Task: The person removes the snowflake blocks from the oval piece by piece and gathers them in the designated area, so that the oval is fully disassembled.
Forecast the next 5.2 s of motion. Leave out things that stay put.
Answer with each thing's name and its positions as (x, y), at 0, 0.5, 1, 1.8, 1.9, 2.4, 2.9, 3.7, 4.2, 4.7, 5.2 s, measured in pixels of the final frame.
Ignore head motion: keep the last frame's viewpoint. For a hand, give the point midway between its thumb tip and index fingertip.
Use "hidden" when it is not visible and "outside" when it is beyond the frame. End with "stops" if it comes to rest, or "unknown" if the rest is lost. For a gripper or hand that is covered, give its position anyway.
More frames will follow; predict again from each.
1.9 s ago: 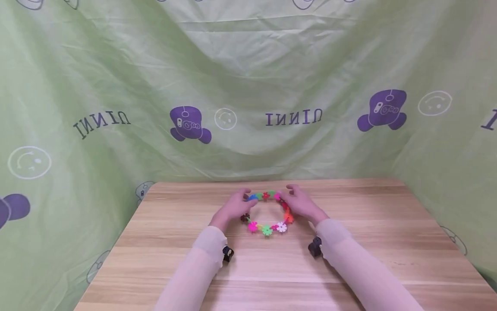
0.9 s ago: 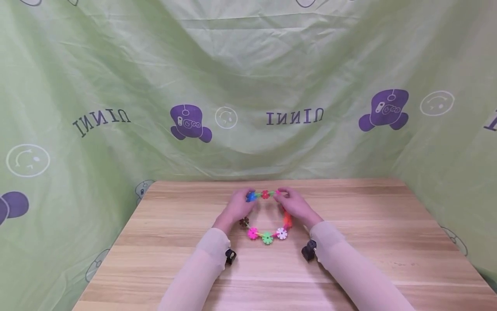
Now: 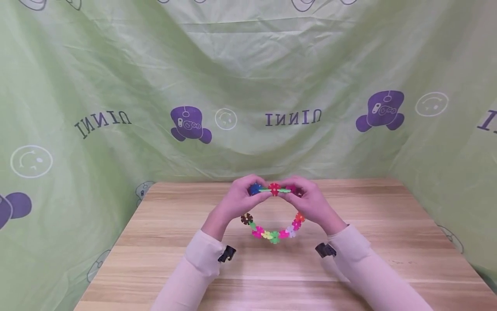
red snowflake block: (274, 189) (274, 189) (276, 184) (271, 181) (270, 181) (270, 184) (265, 184) (233, 192) (230, 210) (232, 212) hidden
left hand: (270, 193) (269, 191) (269, 190) (274, 184) (274, 183) (274, 189) (268, 188) (238, 193) (232, 207) (245, 193) (275, 193)

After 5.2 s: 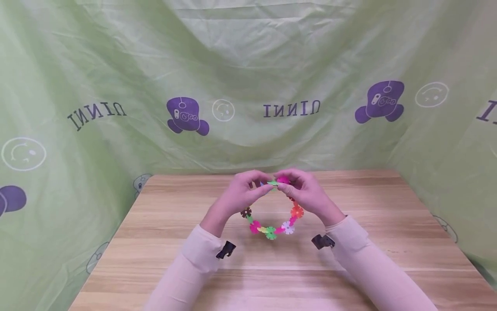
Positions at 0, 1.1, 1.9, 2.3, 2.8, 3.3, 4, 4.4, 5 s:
green snowflake block: (273, 183) (267, 181) hidden hidden hidden (259, 181) (239, 179) (226, 186) (218, 193)
pink snowflake block: (283, 180) (275, 178) (272, 178) (270, 179) (270, 177) (272, 178) stops
left hand: (273, 186) (270, 182) (266, 181) (265, 182) (263, 180) (259, 182) (241, 180) (229, 185) (220, 194)

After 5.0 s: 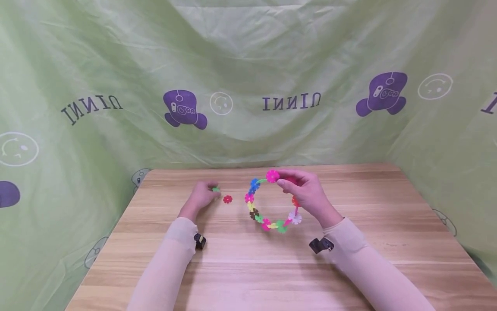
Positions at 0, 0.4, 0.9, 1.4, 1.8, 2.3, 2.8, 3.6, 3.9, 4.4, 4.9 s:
pink snowflake block: (273, 176) (272, 177) (273, 176) (272, 175) (270, 176) (268, 178) (263, 177) (263, 182) stops
left hand: (219, 189) (218, 193) (230, 184) (254, 173) (267, 177) (271, 179) (265, 178) (268, 186) stops

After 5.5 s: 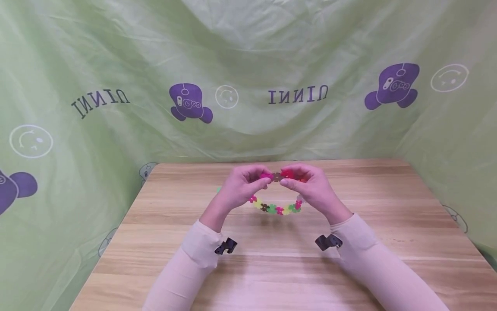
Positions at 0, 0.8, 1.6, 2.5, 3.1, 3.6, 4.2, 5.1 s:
pink snowflake block: (266, 176) (238, 172) (229, 177) (228, 183) stops
left hand: (272, 180) (244, 173) (232, 178) (229, 183) (228, 178) (257, 172) (283, 185) (277, 179)

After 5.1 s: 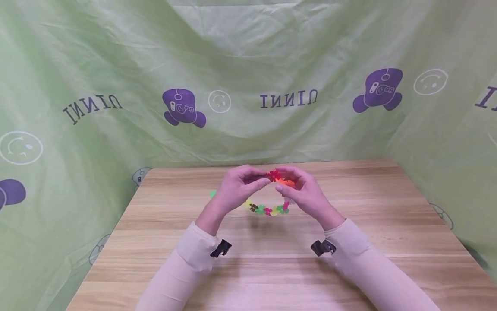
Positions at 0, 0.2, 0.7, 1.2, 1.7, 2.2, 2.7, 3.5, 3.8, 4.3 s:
brown snowflake block: (264, 177) (264, 176) (263, 179) (260, 179) (258, 179) (256, 179) (242, 180) (219, 185) (217, 191) (219, 199)
left hand: (270, 180) (269, 179) (269, 183) (267, 185) (267, 183) (263, 183) (250, 181) (226, 185) (224, 193) (222, 202)

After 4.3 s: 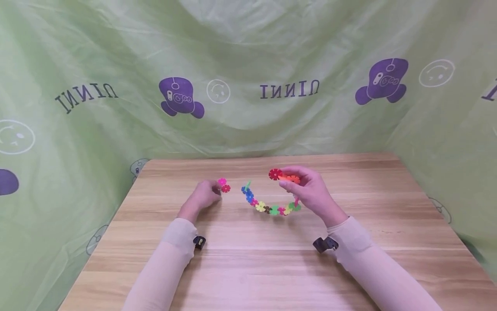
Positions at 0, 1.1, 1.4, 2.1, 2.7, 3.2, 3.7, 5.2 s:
multicolored snowflake block ring: (273, 199) (273, 200) (272, 203) (272, 209) (271, 201) (274, 202) (274, 201) (276, 206)
red snowflake block: (275, 175) (274, 175) (272, 177) (269, 179) (265, 178) (264, 179) (257, 176) (204, 193)
left hand: (221, 195) (243, 182) (260, 180) (275, 183) (270, 183) (268, 183) (260, 179) (205, 193)

